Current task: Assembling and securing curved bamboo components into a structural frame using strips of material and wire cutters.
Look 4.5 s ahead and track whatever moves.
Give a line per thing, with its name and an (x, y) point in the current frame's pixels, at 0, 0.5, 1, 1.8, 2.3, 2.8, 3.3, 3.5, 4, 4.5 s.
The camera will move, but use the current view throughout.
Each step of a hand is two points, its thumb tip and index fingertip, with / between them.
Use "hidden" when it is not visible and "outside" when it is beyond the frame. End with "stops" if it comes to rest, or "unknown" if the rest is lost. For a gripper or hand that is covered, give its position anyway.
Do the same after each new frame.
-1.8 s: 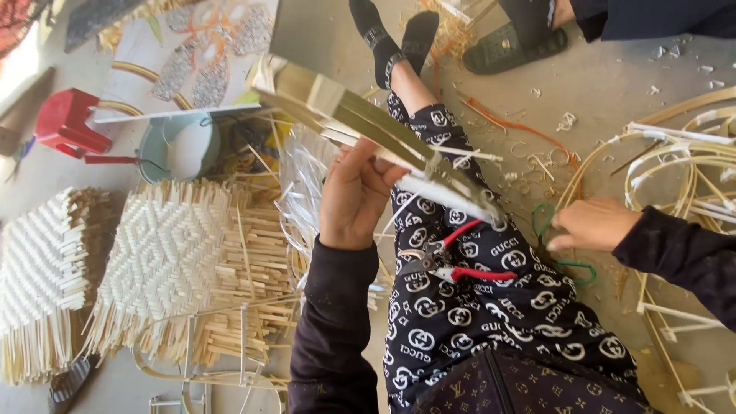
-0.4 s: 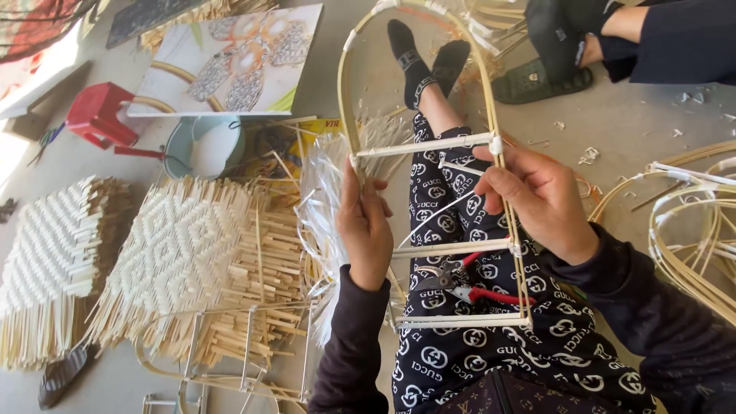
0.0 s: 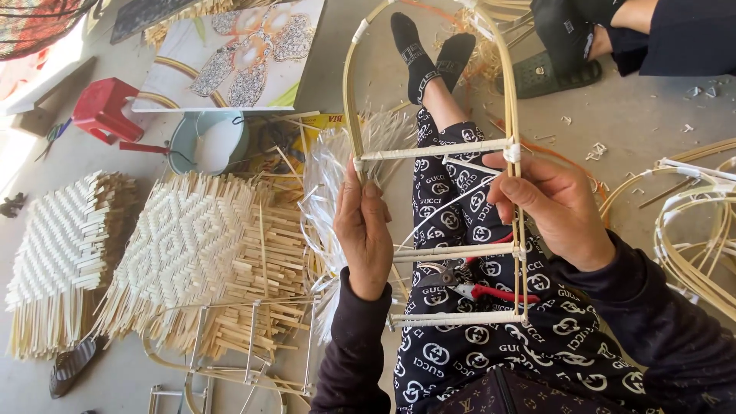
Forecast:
double arched bamboo frame with white crossbars: (437, 178) (472, 212) (478, 210) (456, 215) (454, 231) (469, 239) (489, 236) (487, 231) (486, 234) (458, 227)
left hand: (370, 189)/(352, 157) (396, 207)/(424, 202) (414, 249)/(429, 251) (382, 249)/(397, 252) (496, 207)/(502, 179) (524, 204)/(540, 197) (529, 215)/(545, 207) (531, 215)/(547, 202) (527, 214)/(539, 199) (513, 202)/(523, 192)
right hand: (508, 182)/(488, 161) (528, 176)/(541, 132) (432, 230)/(434, 218) (528, 178)/(540, 134) (497, 208)/(497, 185) (553, 196)/(543, 182) (561, 206)/(545, 192) (552, 207)/(541, 194) (547, 205)/(537, 193) (541, 217)/(523, 195)

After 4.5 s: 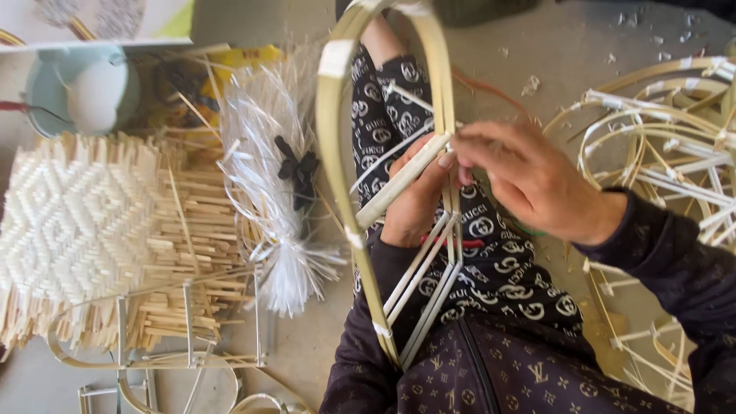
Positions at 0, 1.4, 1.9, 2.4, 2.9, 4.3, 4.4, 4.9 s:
double arched bamboo frame with white crossbars: (400, 190) (405, 122) (396, 117) (402, 116) (429, 142) (403, 125) (401, 124) (397, 113)
left hand: (456, 154)/(466, 140) (357, 191)/(333, 147) (348, 207)/(332, 173) (350, 199)/(337, 167) (380, 230)/(364, 200) (327, 189)/(313, 146) (330, 188)/(315, 146) (322, 164)/(309, 123)
right hand: (486, 166)/(466, 146) (499, 136)/(509, 87) (353, 202)/(324, 180) (361, 197)/(332, 168) (551, 109)/(555, 70) (485, 92)/(462, 46) (477, 103)/(463, 42) (474, 98)/(463, 40)

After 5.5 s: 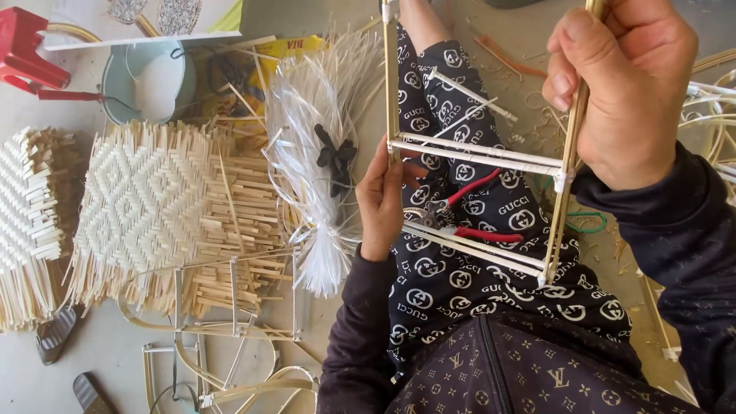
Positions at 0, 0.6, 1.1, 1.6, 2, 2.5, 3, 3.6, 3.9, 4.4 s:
double arched bamboo frame with white crossbars: (483, 127) (473, 155) (491, 179) (513, 172) (507, 184) (416, 98) (407, 102) (412, 119) (429, 114) (402, 150)
red-handled cutters: (454, 216) (454, 216) (454, 216) (454, 216) (454, 216) (454, 216) (454, 216) (454, 216) (454, 216) (472, 160)
left hand: (400, 162)/(395, 131) (428, 144)/(434, 120) (446, 166)/(447, 148) (454, 174)/(456, 158) (438, 170)/(436, 151) (351, 189)/(324, 160) (349, 207)/(345, 178) (332, 178)/(345, 154) (332, 168)/(341, 137) (377, 139)/(385, 114)
right hand: (575, 22)/(577, 44) (456, 138)/(451, 112) (454, 151)/(448, 134) (454, 165)/(451, 150) (454, 166)/(450, 146) (475, 136)/(471, 97) (488, 132)/(479, 111) (489, 158)/(482, 130) (502, 113)/(488, 112) (423, 192)/(406, 200)

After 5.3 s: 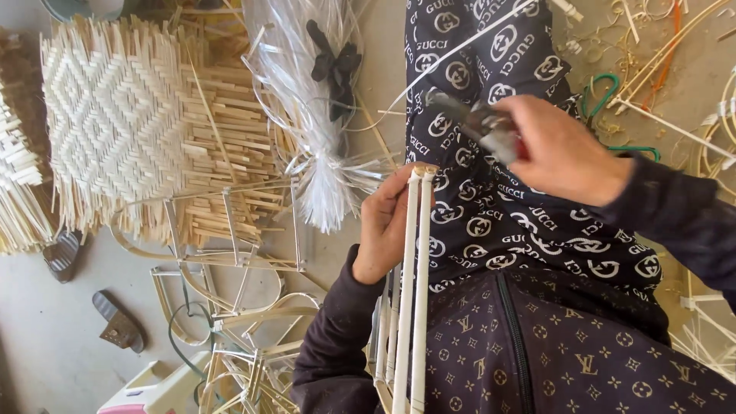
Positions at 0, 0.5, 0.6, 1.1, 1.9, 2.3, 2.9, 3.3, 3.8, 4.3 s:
double arched bamboo frame with white crossbars: (408, 293) (407, 209) (389, 206) (482, 276) (451, 296) (448, 298) (438, 293) (406, 252) (469, 263) (474, 268)
red-handled cutters: (489, 127) (552, 124) (533, 139) (528, 137) (514, 199) (505, 205) (489, 195) (485, 155) (504, 125) (504, 125)
left hand: (417, 186)/(432, 166) (350, 142)/(351, 112) (309, 128)/(300, 84) (507, 188)/(511, 134) (477, 197)/(490, 171) (474, 203)/(491, 181) (460, 197)/(472, 179) (437, 159)/(451, 133) (476, 149)/(489, 123) (477, 147)/(494, 126)
right hand: (512, 161)/(498, 120) (517, 188)/(501, 139) (511, 186)/(492, 144) (517, 184)/(505, 152) (570, 216)/(554, 143) (551, 224)/(539, 153) (532, 209)/(518, 164) (496, 178)/(514, 116) (484, 132)/(520, 91) (476, 128)/(503, 95)

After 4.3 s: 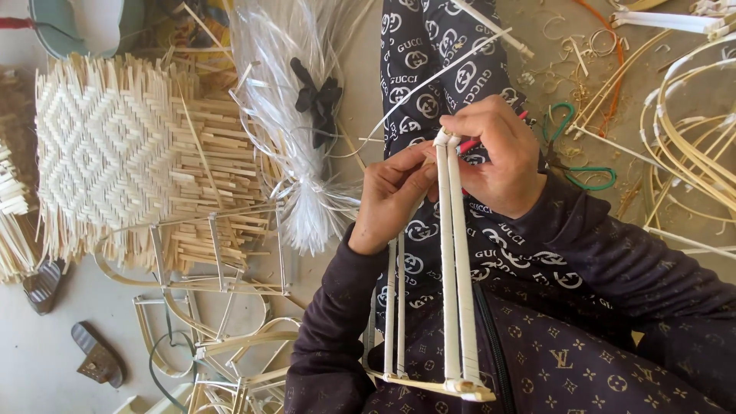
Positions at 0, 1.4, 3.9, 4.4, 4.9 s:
double arched bamboo frame with white crossbars: (437, 276) (480, 181) hidden hidden hidden
bunch of thin arched bamboo frames: (193, 253) (193, 253) (182, 256) (144, 252) (210, 227)
left hand: (434, 166)/(448, 147) (363, 216)/(391, 213) (204, 258)/(203, 249) (182, 251)/(171, 240) (178, 146)/(177, 131)

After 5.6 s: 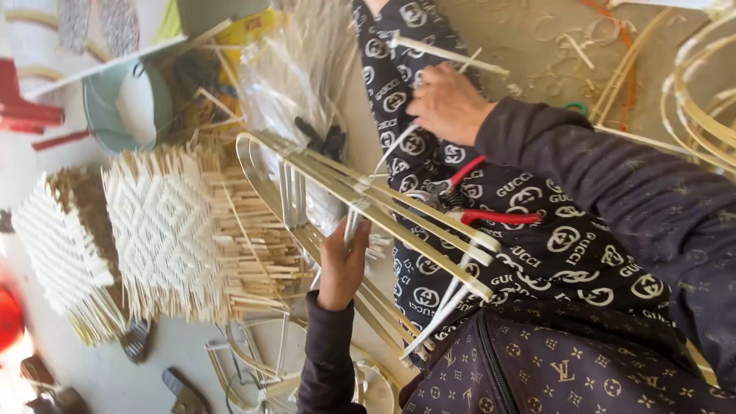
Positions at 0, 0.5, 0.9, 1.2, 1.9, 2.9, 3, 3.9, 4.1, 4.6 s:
bunch of thin arched bamboo frames: (368, 236) (380, 240) (421, 233) (462, 213) (502, 206) (475, 199) (471, 201) (457, 182) (462, 168) (462, 193)
white binding strip: (397, 144) (543, 21) (578, 162) (562, 121) (430, 164) (401, 235) (397, 232) (515, 249) (524, 254) (454, 225)
left hand: (359, 224)/(363, 224) (366, 217)/(376, 225) (398, 191)/(417, 185) (446, 193)/(449, 191) (467, 210)/(459, 185) (445, 191)/(440, 171) (445, 192)/(437, 161) (481, 208)/(491, 197) (485, 208)/(482, 202) (487, 211)/(460, 201)
right hand: (414, 124)/(413, 113) outside (615, 242)/(609, 234) (531, 173)/(523, 158) (477, 199)/(467, 190) (445, 212)/(432, 190) (447, 217)/(433, 197) (476, 178)/(463, 185) (488, 190)/(491, 199) (444, 143)/(471, 110)

